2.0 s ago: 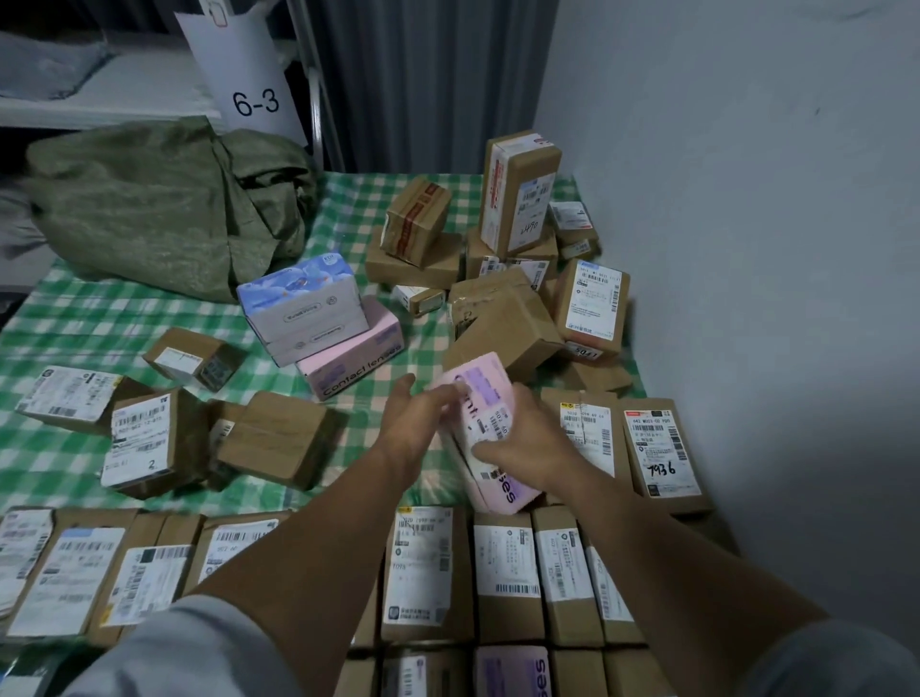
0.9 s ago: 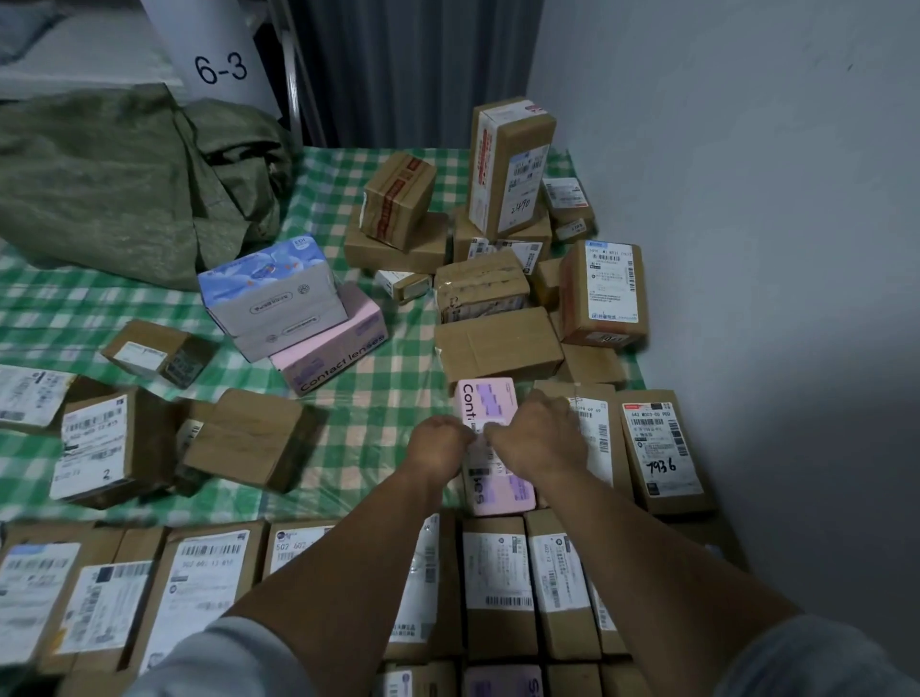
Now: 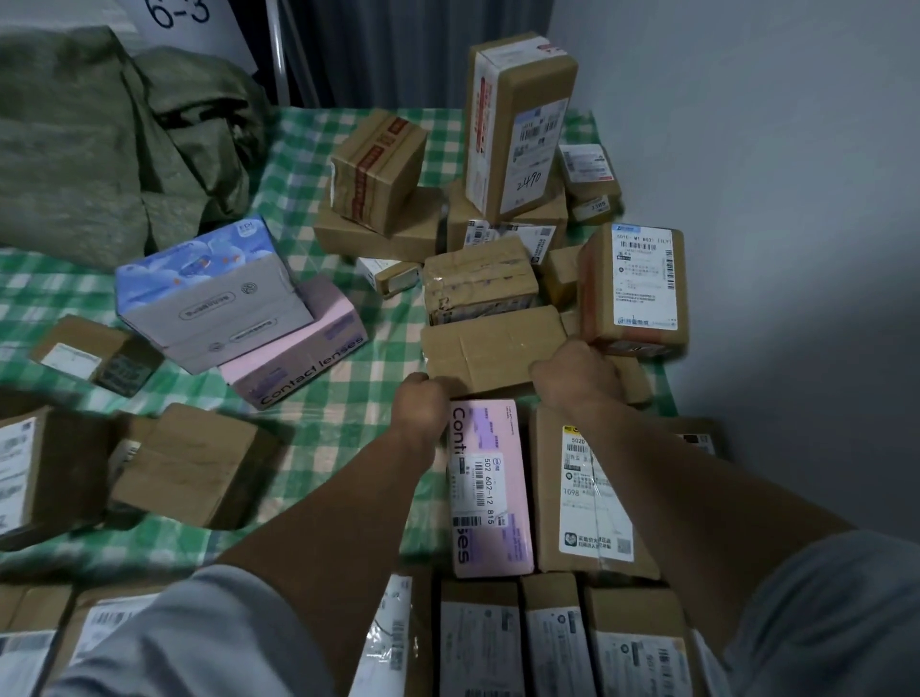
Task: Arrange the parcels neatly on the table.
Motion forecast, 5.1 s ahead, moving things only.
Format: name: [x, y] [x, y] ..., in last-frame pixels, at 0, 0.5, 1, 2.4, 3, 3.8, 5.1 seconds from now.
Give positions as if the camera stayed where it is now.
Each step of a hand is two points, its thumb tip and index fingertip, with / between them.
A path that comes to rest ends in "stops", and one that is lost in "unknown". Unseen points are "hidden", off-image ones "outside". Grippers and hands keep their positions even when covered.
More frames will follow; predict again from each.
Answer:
brown box with split white label: [496, 352] [464, 352] [276, 502] outside [284, 507] [401, 492] [340, 486]
left hand: [459, 389]/[453, 388] [407, 379]/[411, 360] [343, 450]/[297, 402] outside/[138, 671] [295, 521]/[308, 531] [377, 540]/[376, 537] [109, 301]/[92, 310]
right hand: [543, 364]/[560, 355] [524, 348]/[538, 350] [455, 385]/[468, 373] outside/[153, 669] [473, 591]/[473, 557] [482, 572]/[501, 524] [250, 358]/[273, 318]

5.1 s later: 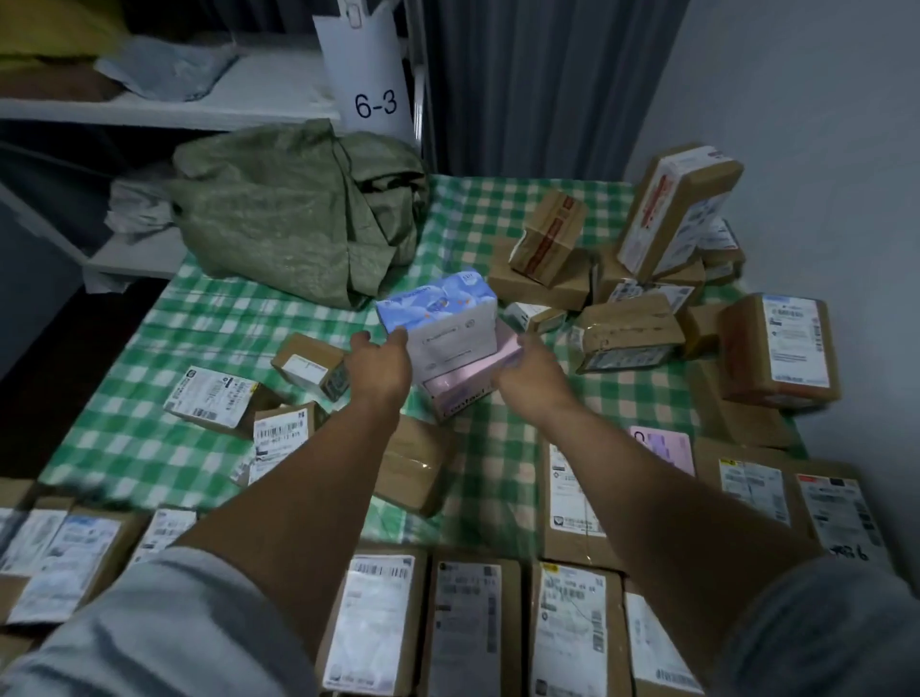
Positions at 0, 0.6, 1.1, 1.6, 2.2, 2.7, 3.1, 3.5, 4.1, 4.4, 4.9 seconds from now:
blue and white box: [440, 323] [416, 349] [379, 407] [388, 451] [457, 475] [385, 464] [366, 468] stops
pink contact lens box with large label: [471, 374] [471, 374] [471, 374] [471, 374] [471, 374] [471, 374] [471, 374] [471, 374] [473, 356] [466, 372] [421, 405]
brown box with label marked 2: [285, 438] [285, 438] [285, 438] [285, 438] [295, 441] [243, 429] [229, 410] [227, 404] [217, 422] stops
left hand: [398, 328]/[366, 333] [362, 329]/[373, 344] [323, 415]/[325, 437] [297, 486]/[288, 471] [304, 464]/[241, 450] [258, 447]/[187, 450] [241, 425]/[170, 427] [239, 426]/[172, 409] [292, 429]/[272, 388] [316, 439]/[294, 402] [381, 418]/[420, 424]
right hand: [494, 376]/[502, 348] [441, 321]/[456, 315] [378, 367]/[407, 363] [399, 405]/[439, 397] [467, 421]/[490, 432] [407, 420]/[427, 429] [385, 428]/[398, 436] [415, 413]/[441, 406] [414, 364]/[493, 369] [434, 375]/[483, 379] [463, 435]/[426, 420]

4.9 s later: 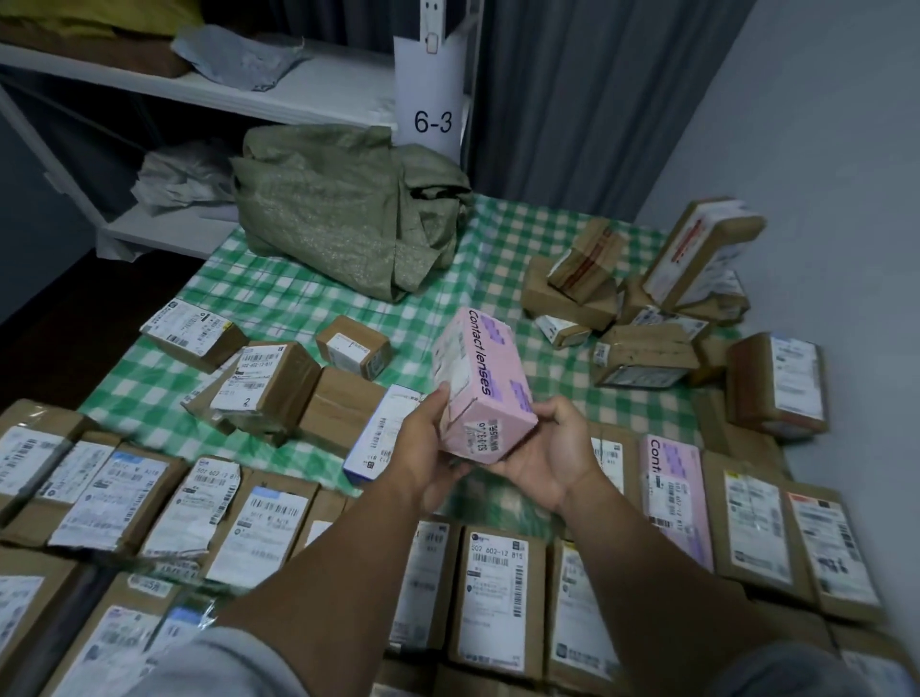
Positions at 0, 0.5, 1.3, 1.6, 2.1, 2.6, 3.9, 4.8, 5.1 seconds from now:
blue and white box: [382, 437] [382, 437] [382, 437] [382, 437] [382, 437] [382, 437] [413, 435] [398, 414] [399, 409]
pink contact lens box with large label: [483, 384] [495, 422] [578, 466] [590, 464] [487, 497] stops
brown box with red side: [778, 384] [778, 384] [778, 384] [778, 384] [767, 381] [759, 382] [509, 408] [487, 433] [473, 454]
left hand: [451, 389]/[479, 401] [493, 429]/[477, 436] [533, 475]/[525, 485] [528, 475]/[508, 460] [640, 405]/[627, 382] [654, 416]/[647, 398] [404, 455]/[381, 436] [418, 437]/[353, 414] [398, 421]/[353, 419]
right hand: [524, 412]/[486, 398] [549, 460]/[539, 454] [603, 484]/[601, 491] [599, 476]/[605, 477] [748, 397]/[787, 407] [756, 400]/[829, 406] [482, 410]/[552, 424] [441, 453]/[529, 443] [422, 478]/[517, 464]

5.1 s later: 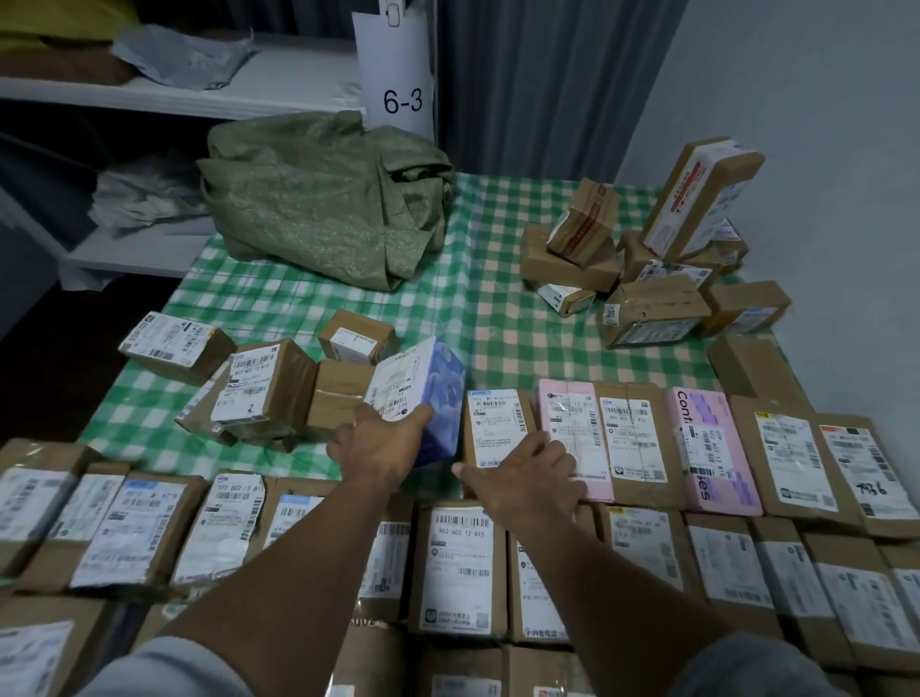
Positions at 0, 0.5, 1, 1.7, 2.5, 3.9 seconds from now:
blue and white box: [417, 397] [442, 395] [477, 384] [421, 399] [403, 414] [406, 436]
brown box with label marked 2: [263, 388] [263, 388] [263, 388] [263, 388] [263, 388] [246, 360]
left hand: [422, 406]/[372, 412] [448, 432]/[399, 380] [410, 391]/[349, 343] [398, 416]/[405, 410] [353, 418]/[361, 419] [249, 372]/[195, 363]
right hand: [455, 461]/[547, 434] [485, 368]/[517, 362] [516, 339]/[505, 365] [431, 381]/[434, 408] [399, 409]/[421, 426] [317, 409]/[362, 397]

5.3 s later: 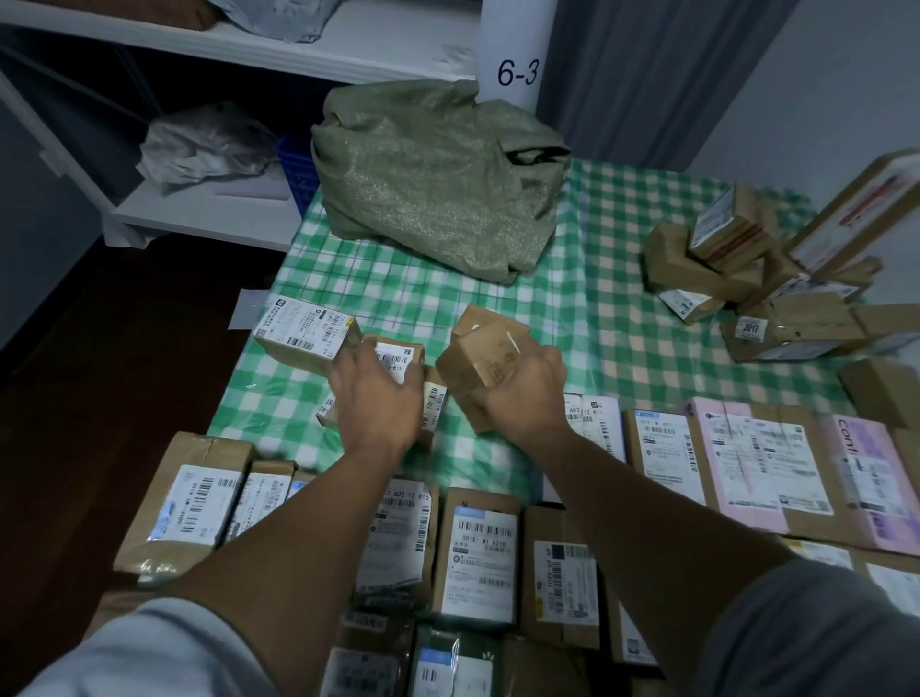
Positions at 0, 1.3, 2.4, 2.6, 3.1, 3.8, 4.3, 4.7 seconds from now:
brown box marked 2490: [489, 374] [507, 434] [500, 444] [500, 446] [487, 418] stops
brown box with label marked 2: [391, 368] [402, 374] [383, 385] [383, 385] [387, 372] [265, 308] [191, 334] [160, 333]
brown box with full-face white label: [306, 333] [306, 333] [306, 333] [306, 333] [306, 333] [306, 333] [280, 323] [271, 320]
left hand: [418, 356]/[384, 345] [463, 414]/[438, 341] [463, 450]/[461, 452] [456, 453]/[457, 450] [423, 399]/[345, 347] [295, 347]/[228, 315] [219, 369]/[161, 354] [191, 371]/[135, 357]
right hand: [475, 386]/[512, 340] [527, 417]/[545, 370] [550, 410]/[536, 406] [529, 410]/[520, 411] [449, 409]/[449, 403] [380, 380]/[391, 371] [312, 360]/[342, 309] [318, 351]/[335, 305]

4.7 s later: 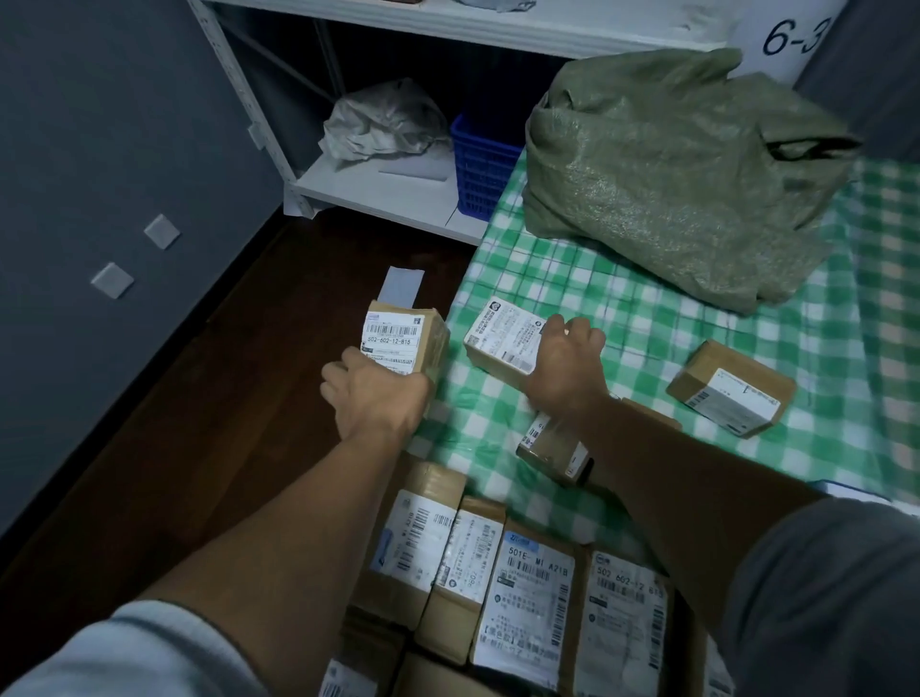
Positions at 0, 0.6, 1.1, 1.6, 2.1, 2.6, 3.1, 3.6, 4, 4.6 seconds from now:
brown box with label marked 2: [402, 345] [434, 380] [425, 386] [434, 391] [436, 422] [436, 422] [436, 422] [448, 402] [454, 408] [468, 402]
brown box with full-face white label: [510, 343] [488, 417] [472, 424] [505, 436] stops
small flat box with brown tape over label: [555, 446] [555, 446] [555, 446] [557, 425] [575, 398] [603, 412] [592, 453] [557, 471] stops
small brown box with narrow label: [647, 421] [647, 421] [647, 421] [647, 421] [647, 421] [647, 421] [647, 421] [647, 421] [640, 467] [651, 447]
left hand: [413, 382]/[359, 358] [441, 423]/[396, 387] [420, 402]/[400, 394] [423, 399]/[389, 382] [478, 363]/[472, 345] [607, 394]/[563, 368] [536, 382]/[509, 354] [450, 379]/[407, 384] [456, 397]/[427, 398] [459, 392]/[413, 367]
right hand: [533, 375]/[556, 324] [530, 401]/[479, 344] [490, 398]/[506, 389] [528, 479]/[574, 375] [554, 433]/[599, 335] [571, 350]/[577, 418] [567, 378]/[594, 407] [553, 384]/[582, 416] [603, 495]/[631, 404] [615, 474]/[653, 369]

